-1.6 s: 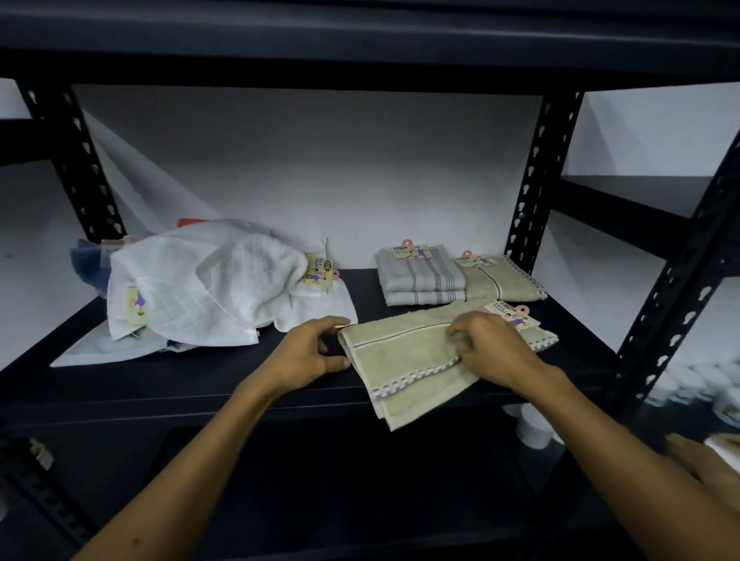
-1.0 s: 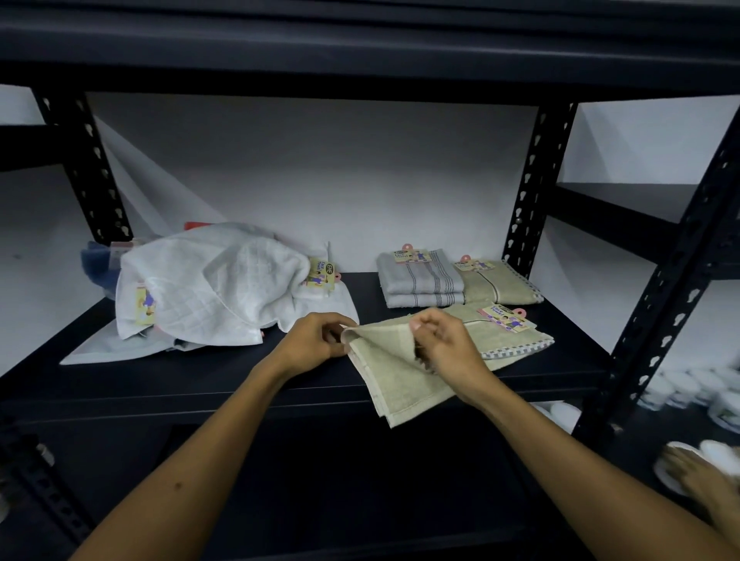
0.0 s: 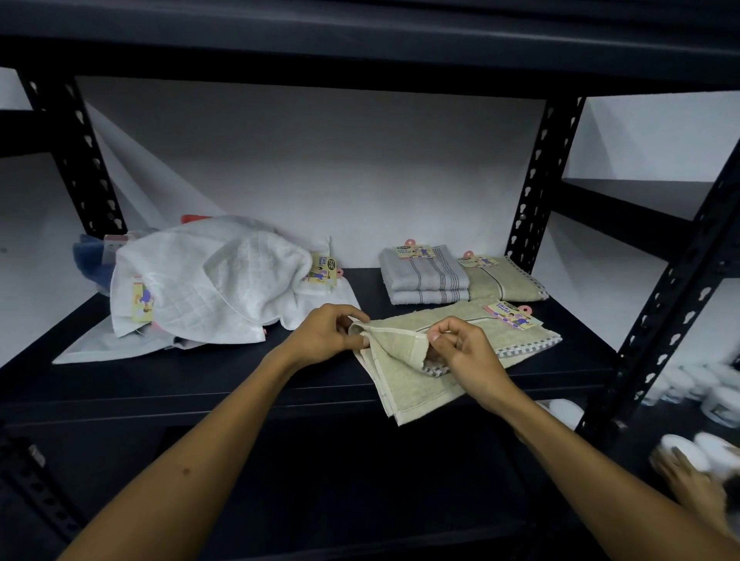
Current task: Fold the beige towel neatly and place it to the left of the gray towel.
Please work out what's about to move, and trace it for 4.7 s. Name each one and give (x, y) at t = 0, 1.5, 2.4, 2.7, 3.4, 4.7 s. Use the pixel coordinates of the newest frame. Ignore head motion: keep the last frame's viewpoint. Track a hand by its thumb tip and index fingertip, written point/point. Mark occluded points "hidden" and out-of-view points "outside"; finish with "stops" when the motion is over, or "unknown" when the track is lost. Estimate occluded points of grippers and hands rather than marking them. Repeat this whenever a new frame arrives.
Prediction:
beige striped towel: (449, 350) (440, 340) (441, 339) (438, 338) (390, 310) (404, 260)
left hand: (369, 343)/(371, 325) (351, 328)/(361, 323) (350, 332)/(353, 327) (350, 326)/(353, 321) (364, 219)/(376, 212) (359, 159)/(373, 167)
right hand: (431, 336)/(427, 343) (385, 404)/(369, 396) (386, 408)/(383, 388) (381, 383)/(378, 378) (391, 271)/(383, 264) (465, 164)/(459, 163)

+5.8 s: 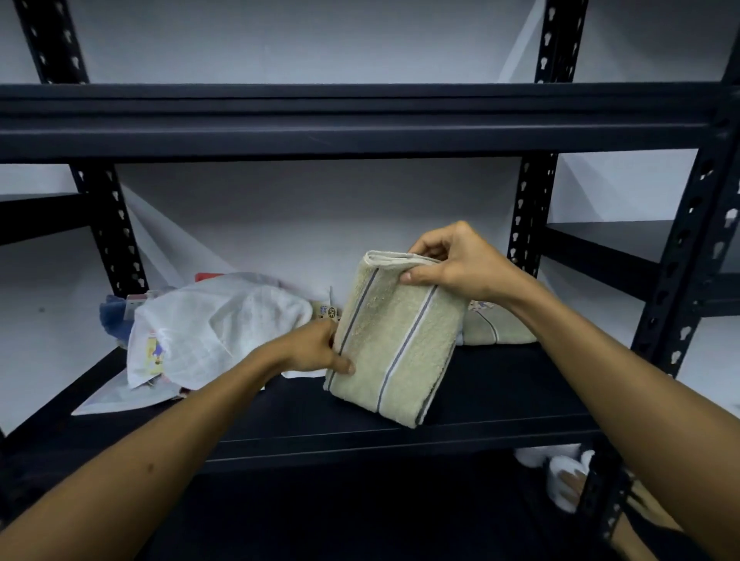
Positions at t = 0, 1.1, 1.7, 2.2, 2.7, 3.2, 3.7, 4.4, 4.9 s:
beige striped towel: (393, 340) (360, 364) (356, 368) (352, 372) (357, 370) (358, 368) (360, 373) (353, 318) (363, 334)
left hand: (354, 371)/(354, 349) (336, 343)/(332, 318) (327, 423)/(335, 406) (324, 422)/(325, 425) (320, 390)/(321, 382) (323, 355)/(313, 348) (328, 354)/(323, 346) (318, 290)/(315, 276) (330, 296)/(327, 292)
right hand: (401, 280)/(404, 273) (370, 418)/(365, 407) (407, 430)/(396, 406) (402, 415)/(394, 410) (403, 368)/(407, 356) (381, 348)/(381, 333) (391, 354)/(382, 348) (388, 291)/(385, 272) (399, 298)/(397, 296)

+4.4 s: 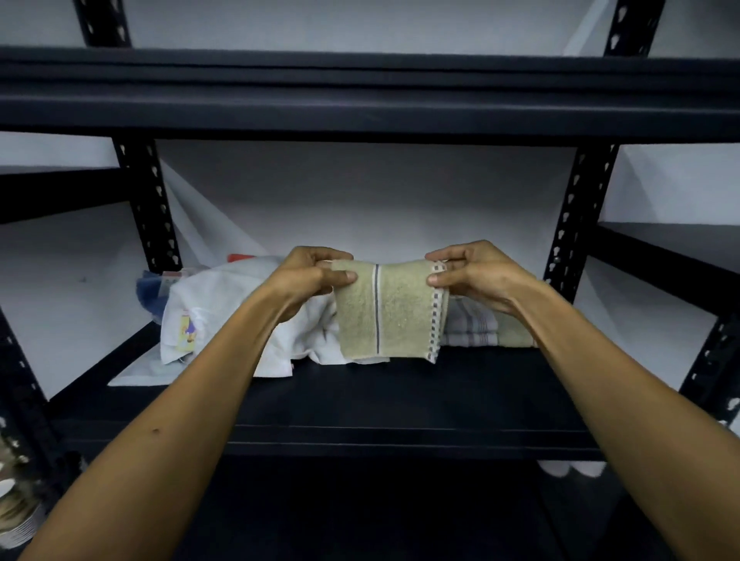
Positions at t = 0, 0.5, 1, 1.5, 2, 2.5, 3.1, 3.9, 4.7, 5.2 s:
beige striped towel: (388, 310) (397, 327) (394, 355) (400, 380) (398, 370) (396, 380) (396, 380) (412, 438) (528, 325) (520, 317)
left hand: (355, 278)/(352, 264) (366, 285)/(362, 281) (354, 382)/(358, 368) (358, 369)/(351, 371) (359, 344)/(352, 343) (389, 363)/(379, 339) (380, 373)/(365, 351) (399, 424)/(394, 384) (515, 318)/(506, 283) (513, 309)/(498, 292)
right hand: (429, 285)/(425, 264) (438, 292)/(436, 290) (444, 379)/(435, 363) (451, 363)/(452, 375) (429, 344)/(432, 345) (407, 357)/(408, 357) (409, 366)/(425, 351) (437, 434)/(445, 394) (564, 317)/(561, 292) (549, 310)/(548, 297)

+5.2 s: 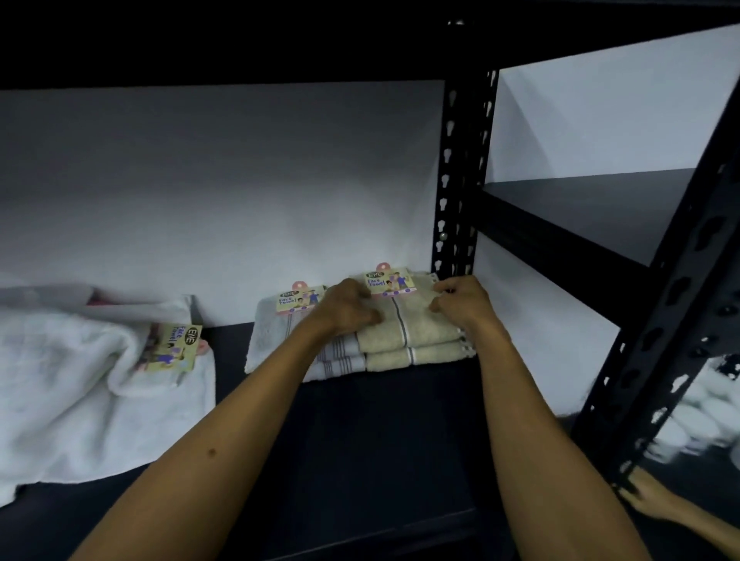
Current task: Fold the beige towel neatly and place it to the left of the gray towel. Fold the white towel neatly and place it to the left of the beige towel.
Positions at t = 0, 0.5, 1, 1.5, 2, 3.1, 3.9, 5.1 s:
white face towel: (98, 387) (98, 387) (98, 387) (98, 387) (74, 393) outside (145, 488) (235, 464)
left hand: (384, 316)/(370, 291) (336, 321)/(331, 301) (320, 323)/(316, 300) (4, 353)/(17, 323) outside (93, 542)/(103, 483) (19, 372)/(39, 298) (62, 426)/(63, 416)
right hand: (432, 308)/(434, 288) (381, 310)/(376, 292) (354, 305)/(350, 274) (123, 344)/(131, 314) (109, 317)/(92, 328) (189, 465)/(189, 461) (129, 308)/(139, 275) (349, 450)/(367, 414)

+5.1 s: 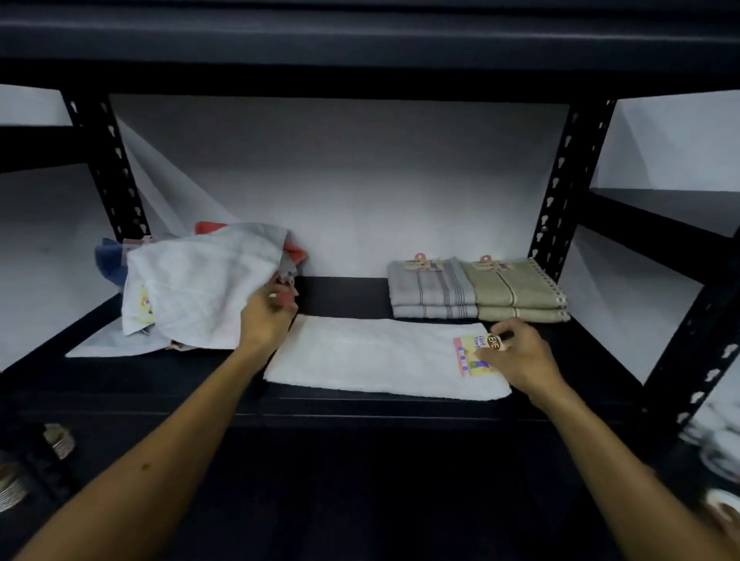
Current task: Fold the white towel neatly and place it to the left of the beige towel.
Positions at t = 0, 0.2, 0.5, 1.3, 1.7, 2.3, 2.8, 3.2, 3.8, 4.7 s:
white face towel: (387, 357) (390, 357) (379, 360) (384, 365) (372, 364) (392, 356) (371, 312) (381, 324) (390, 348) (378, 320)
left hand: (294, 306)/(296, 300) (322, 357)/(316, 350) (314, 391)/(309, 387) (328, 340)/(322, 329) (382, 396)/(377, 380) (332, 335)/(327, 311) (298, 269)/(309, 255) (342, 251)/(353, 251) (345, 331)/(340, 331) (336, 298)/(353, 306)
right hand: (477, 355)/(490, 336) (459, 364)/(463, 348) (465, 389)/(459, 392) (432, 349)/(442, 341) (385, 333)/(402, 334) (402, 295)/(391, 282) (413, 262)/(414, 258) (374, 280)/(372, 272) (400, 298)/(401, 301) (394, 355)/(398, 294)

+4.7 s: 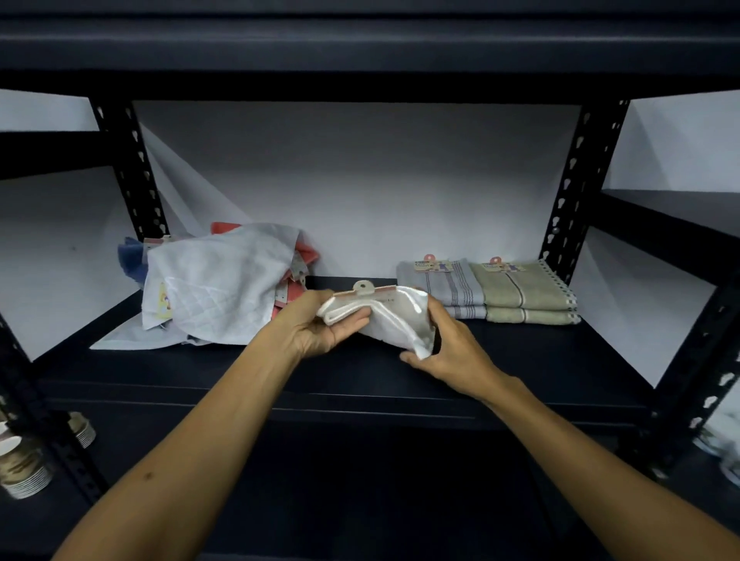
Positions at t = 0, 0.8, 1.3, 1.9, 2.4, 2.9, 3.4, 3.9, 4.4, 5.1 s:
white face towel: (385, 318) (388, 362) (386, 371) (380, 368) (379, 364) (379, 358) (376, 364) (385, 332) (373, 361) (349, 313)
left hand: (345, 297)/(361, 304) (351, 335)/(342, 341) (348, 314)/(348, 314) (338, 322)/(330, 317) (336, 333)/(326, 318) (379, 359)/(375, 331) (344, 389)/(353, 362) (339, 311)/(336, 297) (381, 318)/(378, 309) (341, 346)/(327, 314)
right hand: (401, 353)/(406, 293) (417, 329)/(423, 334) (387, 341)/(390, 334) (402, 332)/(403, 317) (410, 329)/(414, 322) (381, 360)/(375, 340) (371, 389)/(390, 369) (414, 311)/(413, 258) (415, 366)/(411, 340) (389, 336)/(381, 335)

